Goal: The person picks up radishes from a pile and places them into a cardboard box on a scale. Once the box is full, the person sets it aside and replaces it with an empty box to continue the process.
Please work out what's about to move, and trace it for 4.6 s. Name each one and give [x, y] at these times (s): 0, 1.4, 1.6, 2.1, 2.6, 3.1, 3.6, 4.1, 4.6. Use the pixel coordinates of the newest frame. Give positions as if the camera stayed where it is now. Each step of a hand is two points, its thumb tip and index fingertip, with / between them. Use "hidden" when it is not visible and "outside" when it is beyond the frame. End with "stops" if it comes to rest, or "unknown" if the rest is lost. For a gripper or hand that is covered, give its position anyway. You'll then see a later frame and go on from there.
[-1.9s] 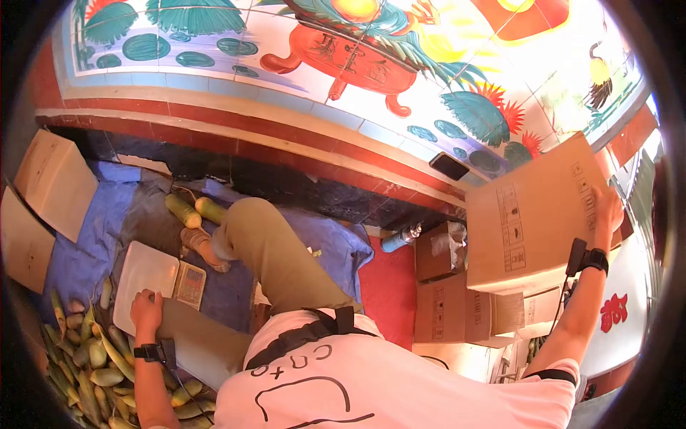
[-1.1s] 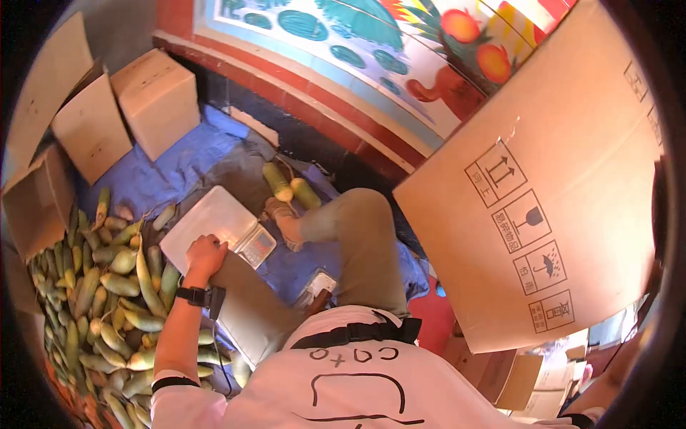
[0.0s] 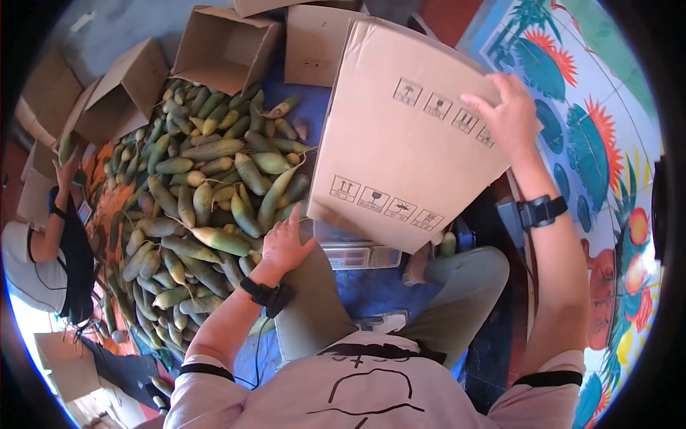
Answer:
open cardboard box with printed symbols: [407, 134] [400, 160] stops
thick green radish: hidden hidden hidden hidden [272, 318] [276, 314] [276, 309] [238, 278] [283, 189]
left hand: [313, 242]/[294, 204] [315, 242]/[302, 211] [319, 240]/[306, 216] [268, 242]/[261, 231] [266, 312]/[256, 308] [271, 328]/[256, 317] [278, 325]/[266, 331] [243, 303]/[238, 303] [275, 254]/[252, 223]
right hand: [465, 95]/[490, 81] [497, 242]/[512, 228] [501, 247]/[512, 236] [510, 248]/[514, 242] [507, 248]/[508, 243] [510, 254]/[510, 251] [504, 248]/[504, 246] [499, 248]/[500, 247] [503, 252]/[505, 252]

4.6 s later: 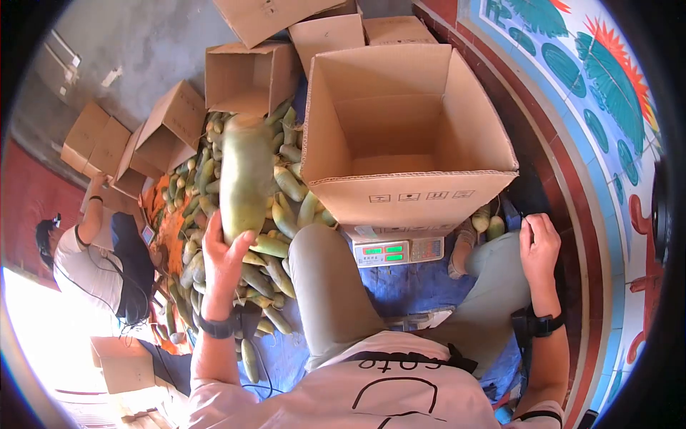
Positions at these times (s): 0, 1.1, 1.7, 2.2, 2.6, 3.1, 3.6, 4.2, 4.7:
thick green radish: [245, 177] [450, 145] [449, 118] [449, 157] hidden hidden hidden hidden hidden
left hand: [251, 231]/[240, 210] [389, 174]/[383, 118] [363, 183]/[343, 133] [361, 201]/[344, 177] [363, 203]/[344, 178] [363, 203]/[340, 182] [278, 191]/[255, 163] [297, 276]/[286, 270] [296, 268]/[289, 263]
right hand: [528, 222]/[530, 222] [533, 189]/[553, 153] [490, 143]/[506, 102] [463, 154]/[466, 129] [474, 182]/[482, 169] [453, 156]/[457, 159] [537, 181]/[536, 160] [540, 219]/[540, 209] [538, 221]/[539, 216]

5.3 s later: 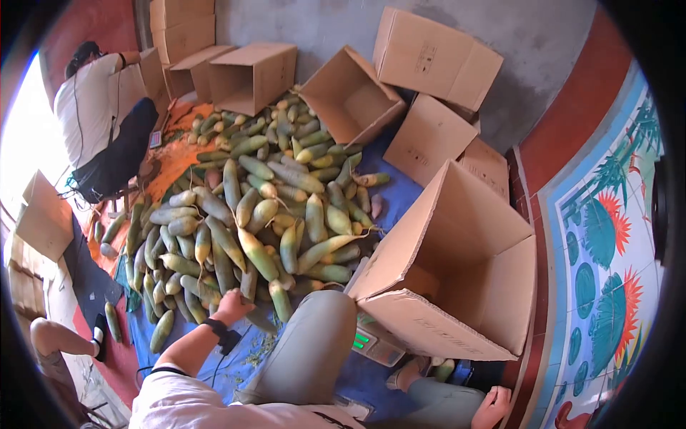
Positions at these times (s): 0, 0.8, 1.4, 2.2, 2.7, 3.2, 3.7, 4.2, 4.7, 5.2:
dark green radish: [257, 319] [477, 322] hidden hidden hidden hidden hidden hidden hidden hidden
light green radish with a pale yellow tip: [257, 254] [257, 254] [257, 254] [257, 254] [257, 254] [262, 259] [260, 274] [250, 284] [397, 247] [459, 308]
left hand: [254, 309]/[242, 300] [439, 264]/[428, 237] [428, 297]/[437, 273] [435, 296]/[435, 291] [266, 250]/[265, 246] [254, 260]/[261, 245] [245, 270]/[248, 257] [240, 304]/[228, 288] [345, 271]/[348, 217] [440, 301]/[434, 284]

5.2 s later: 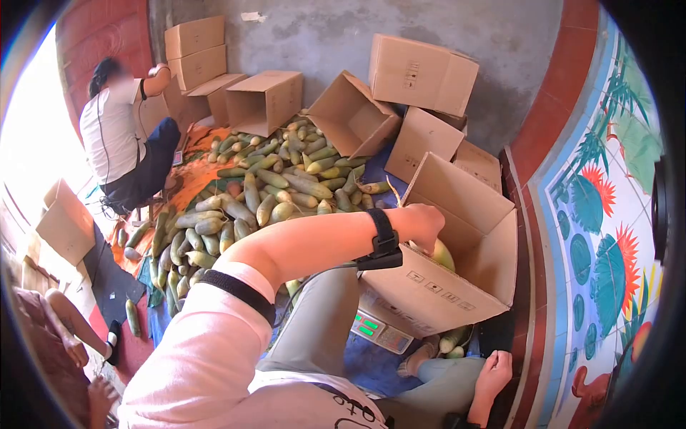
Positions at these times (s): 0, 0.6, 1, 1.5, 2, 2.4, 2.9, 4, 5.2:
olive green radish: [242, 228] [242, 228] [242, 228] [242, 228] [242, 228] [252, 235] [273, 235] [417, 250] hidden
left hand: [425, 252]/[419, 240] [406, 256]/[409, 261] [410, 214]/[417, 210] [254, 268]/[255, 265] [262, 275]/[253, 267] [271, 263]/[269, 266] [276, 262]/[278, 270] [433, 242]/[422, 237] [284, 222]/[284, 217]
right hand: [496, 354]/[497, 356] [498, 354]/[498, 355] [498, 353]/[498, 356] [498, 352]/[499, 355] [496, 349]/[497, 352] [489, 339]/[491, 341] [488, 338]/[490, 340] [497, 353]/[498, 355] [499, 355]/[501, 355]

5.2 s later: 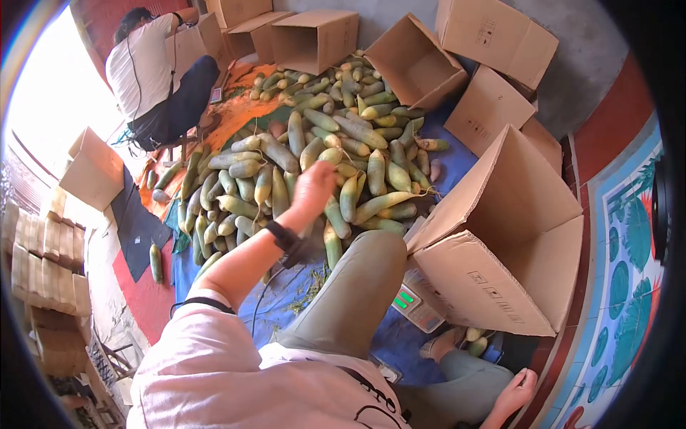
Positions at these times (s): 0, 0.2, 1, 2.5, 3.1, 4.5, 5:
yellowish green radish: hidden hidden [262, 246] [526, 250] hidden hidden hidden
left hand: [333, 175]/[334, 169] [283, 213]/[283, 214] [269, 213]/[266, 217] [540, 222]/[520, 249] [492, 253]/[484, 250] [304, 231]/[300, 224] [317, 213]/[319, 194]
right hand: [525, 372]/[526, 372] [526, 372]/[526, 372] [526, 361]/[526, 363] [526, 373]/[525, 374] [526, 372]/[526, 374] [526, 369]/[526, 370] [525, 354]/[523, 361]

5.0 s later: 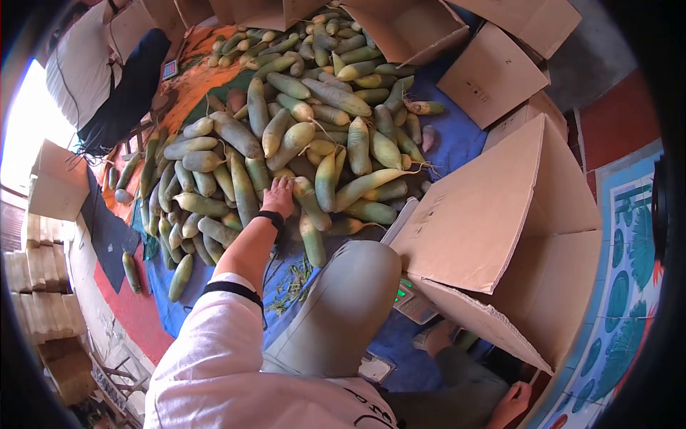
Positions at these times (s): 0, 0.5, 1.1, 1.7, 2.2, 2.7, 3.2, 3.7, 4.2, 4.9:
long slender grey-green radish: [283, 204] [282, 217] [245, 321] [241, 343] [248, 326] [272, 299] [272, 313] hidden [552, 408] hidden
left hand: [290, 203]/[290, 179] [286, 211]/[288, 206] [251, 280]/[250, 273] [238, 311]/[236, 301] [242, 293]/[242, 283] [260, 263]/[260, 252] [263, 274]/[249, 269] [310, 266]/[298, 201] [528, 329]/[565, 297] [510, 308]/[510, 296]
right hand: [521, 380]/[518, 382] [519, 381]/[519, 382] [519, 385]/[518, 386] [518, 393]/[517, 394] stops

